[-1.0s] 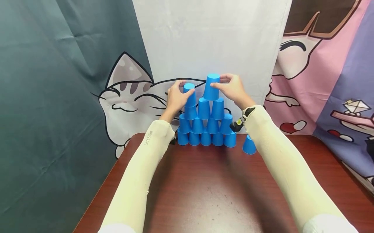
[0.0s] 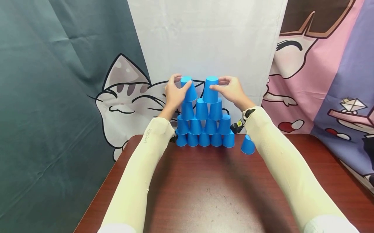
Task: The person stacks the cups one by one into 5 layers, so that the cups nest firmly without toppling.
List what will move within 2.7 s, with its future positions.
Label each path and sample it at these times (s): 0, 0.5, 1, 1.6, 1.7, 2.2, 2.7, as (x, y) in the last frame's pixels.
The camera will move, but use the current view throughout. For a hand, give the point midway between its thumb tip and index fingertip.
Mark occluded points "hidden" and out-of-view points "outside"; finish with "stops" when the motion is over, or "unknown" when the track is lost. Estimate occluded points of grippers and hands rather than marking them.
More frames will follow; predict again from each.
blue plastic cup: (248, 145) (248, 145) (248, 145) (248, 145) (248, 145) (248, 145) (243, 106)
left hand: (185, 77) (189, 80) (183, 82) (179, 101) (179, 106) (188, 125) (189, 130)
right hand: (214, 82) (215, 82) (211, 84) (231, 94) (238, 103) (251, 137) (247, 100)

